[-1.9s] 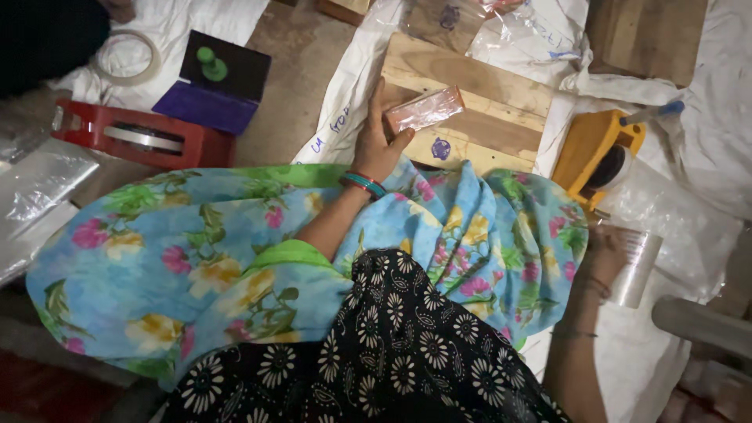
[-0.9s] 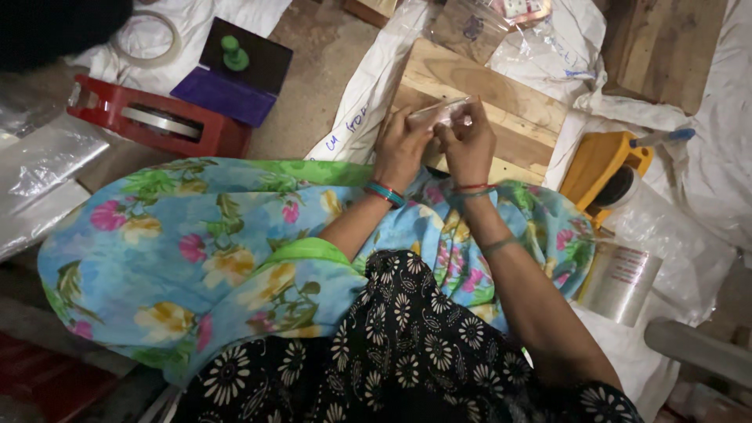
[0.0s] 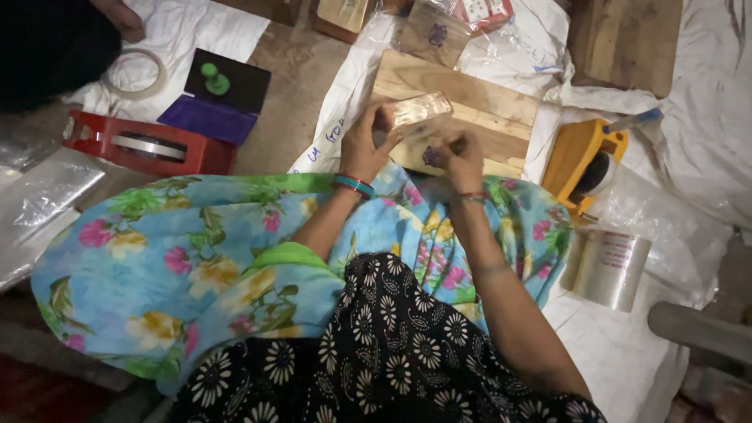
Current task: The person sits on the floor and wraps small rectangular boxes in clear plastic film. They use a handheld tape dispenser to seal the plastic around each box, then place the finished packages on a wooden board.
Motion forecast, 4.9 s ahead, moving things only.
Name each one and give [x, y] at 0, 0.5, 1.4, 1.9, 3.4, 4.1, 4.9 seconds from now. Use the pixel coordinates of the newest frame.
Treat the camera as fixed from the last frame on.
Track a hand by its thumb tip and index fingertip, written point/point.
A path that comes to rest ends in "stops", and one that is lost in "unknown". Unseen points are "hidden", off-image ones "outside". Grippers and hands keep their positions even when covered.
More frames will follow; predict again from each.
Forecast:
plastic-wrapped orange switch box with blue face: [418, 113] [406, 125] [410, 128] [430, 127] [427, 130] [428, 135] [428, 94]
left hand: [401, 135]/[384, 103] [400, 115]/[370, 85] [388, 112]/[380, 106] [416, 145]/[420, 120] [409, 128]/[398, 90] [411, 131]/[417, 103] [445, 125]/[435, 76]
right hand: [437, 142]/[448, 136] [422, 160]/[428, 118] [419, 160]/[423, 128] [494, 153]/[503, 128] [593, 180]/[590, 184] [429, 126]/[457, 111] [451, 165]/[453, 158]

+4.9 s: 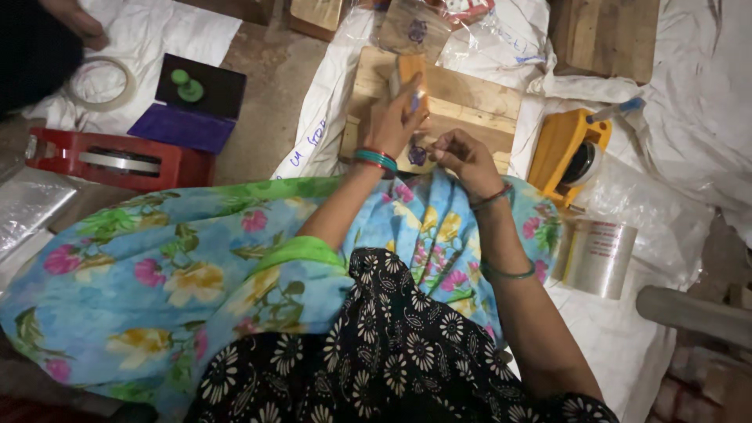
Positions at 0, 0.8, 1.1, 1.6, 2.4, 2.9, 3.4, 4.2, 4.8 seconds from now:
plastic-wrapped orange switch box with blue face: [410, 85] [413, 89] [418, 86] [415, 92] [415, 90] [421, 91] [409, 86] [429, 113] [431, 113]
left hand: [428, 115]/[416, 66] [420, 133]/[425, 127] [415, 130]/[424, 103] [415, 138]/[427, 107] [411, 136]/[425, 90] [410, 136]/[429, 122] [425, 126]/[404, 71] [418, 131]/[412, 107] [416, 131]/[412, 94]
right hand: [436, 154]/[437, 147] [616, 185]/[625, 183] [583, 188]/[583, 185] [576, 230]/[577, 236] [441, 120]/[442, 117] [426, 138]/[444, 136] [452, 139]/[460, 134] [587, 195]/[582, 194] [558, 238]/[558, 235]

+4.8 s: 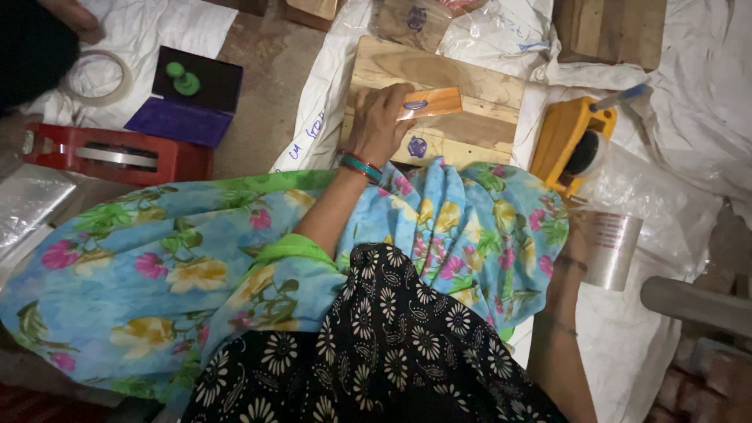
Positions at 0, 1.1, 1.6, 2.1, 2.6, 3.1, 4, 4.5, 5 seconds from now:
plastic-wrapped orange switch box with blue face: [428, 103] [422, 98] [425, 99] [427, 112] [426, 108] [432, 109] [426, 104] [420, 105] [425, 119]
left hand: [413, 122]/[408, 84] [396, 120]/[402, 91] [402, 125]/[402, 96] [414, 128]/[424, 103] [416, 130]/[424, 108] [416, 130]/[425, 108] [414, 124]/[427, 93] [413, 120]/[423, 105] [406, 110]/[413, 99]
right hand: [558, 228]/[558, 225] [410, 106]/[426, 105] [407, 129]/[424, 128] [581, 162]/[594, 162] [581, 181]/[581, 180] [566, 215]/[564, 217] [428, 109]/[447, 105] [428, 123]/[446, 130] [462, 125]/[442, 131]

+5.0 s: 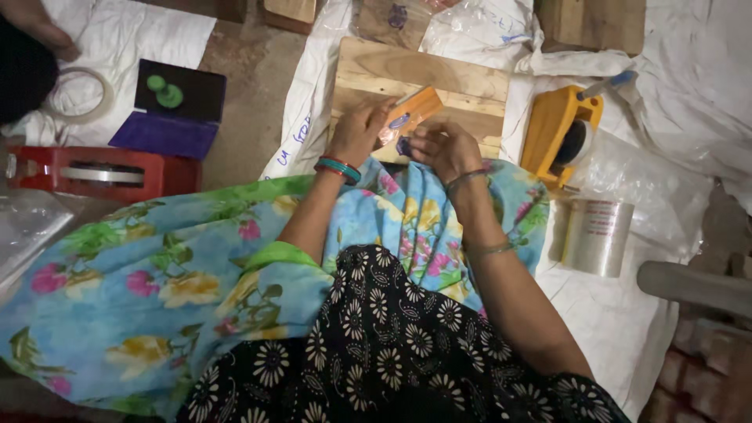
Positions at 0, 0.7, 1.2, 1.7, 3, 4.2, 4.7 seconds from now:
plastic-wrapped orange switch box with blue face: [408, 114] [405, 127] [395, 101] [411, 101] hidden hidden hidden
plastic-wrapped orange box with stamped wooden back: [391, 20] [391, 20] [391, 20] [391, 20] [391, 20] [391, 20] outside
left hand: [386, 107]/[393, 95] [386, 106]/[386, 107] [378, 99]/[374, 90] [371, 96]/[359, 73] [394, 127]/[378, 78] [364, 119]/[327, 68] [369, 123]/[336, 74]
right hand: [446, 118]/[427, 125] [422, 121]/[419, 105] [412, 131]/[405, 109] [436, 120]/[431, 105] outside [471, 70]/[462, 69] [432, 0]/outside

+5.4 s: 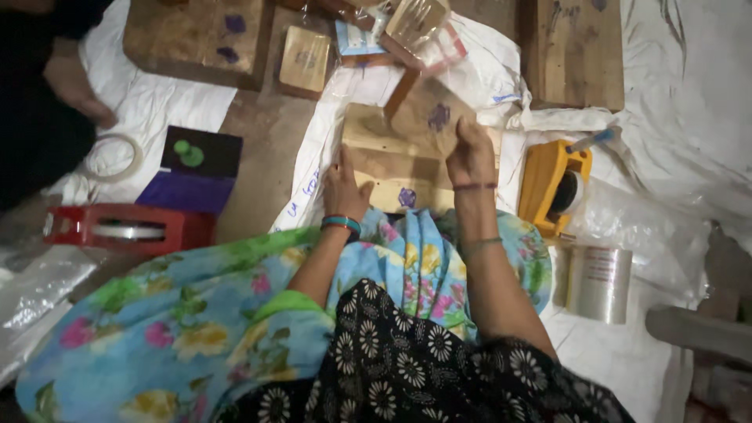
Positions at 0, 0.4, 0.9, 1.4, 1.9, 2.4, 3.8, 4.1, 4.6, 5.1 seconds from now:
plastic-wrapped orange box with stamped wooden back: [430, 115] [391, 168] [381, 179] [385, 197] [385, 159] [386, 163] [376, 161] [379, 163] [376, 152] [374, 155]
left hand: [372, 181]/[340, 146] [357, 152]/[366, 138] [346, 148]/[353, 149] [354, 150]/[363, 160] [357, 146]/[366, 148] [373, 170]/[375, 148] [375, 169]/[369, 131] [375, 168]/[367, 132] [378, 163]/[374, 161] [380, 165]/[381, 157]
right hand: [464, 122]/[462, 115] [421, 153]/[411, 148] [412, 151]/[399, 153] [414, 148]/[411, 165] [405, 175]/[411, 135] [404, 179]/[408, 138] [403, 181]/[401, 147] [406, 181]/[403, 144] [405, 176]/[410, 143] [392, 193]/[388, 156]

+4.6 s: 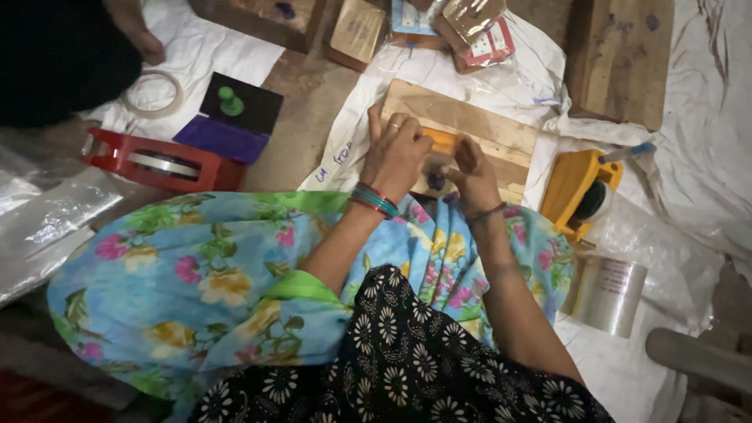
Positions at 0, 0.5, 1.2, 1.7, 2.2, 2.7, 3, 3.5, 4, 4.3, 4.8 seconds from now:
plastic-wrapped orange box with stamped wooden back: [432, 142] [432, 145] [429, 149] [423, 141] [415, 148] [421, 151] [424, 152] [419, 150] [425, 160] [420, 155] [418, 149]
left hand: [428, 154]/[424, 151] [432, 157]/[435, 148] [423, 175]/[412, 117] [433, 176]/[433, 162] [381, 181]/[388, 141] [407, 176]/[422, 155] [414, 161]/[423, 154] [415, 142]/[392, 113] [437, 148]/[445, 139] [418, 169]/[392, 106] [398, 166]/[386, 130]
right hand: [446, 171]/[458, 138] [431, 186]/[436, 148] [429, 186]/[428, 147] [439, 180]/[443, 147] [442, 181]/[428, 147] [437, 182]/[429, 150] [437, 163]/[435, 150] [435, 150]/[436, 131] [435, 154]/[436, 149] [435, 160]/[447, 131] [432, 184]/[445, 140]

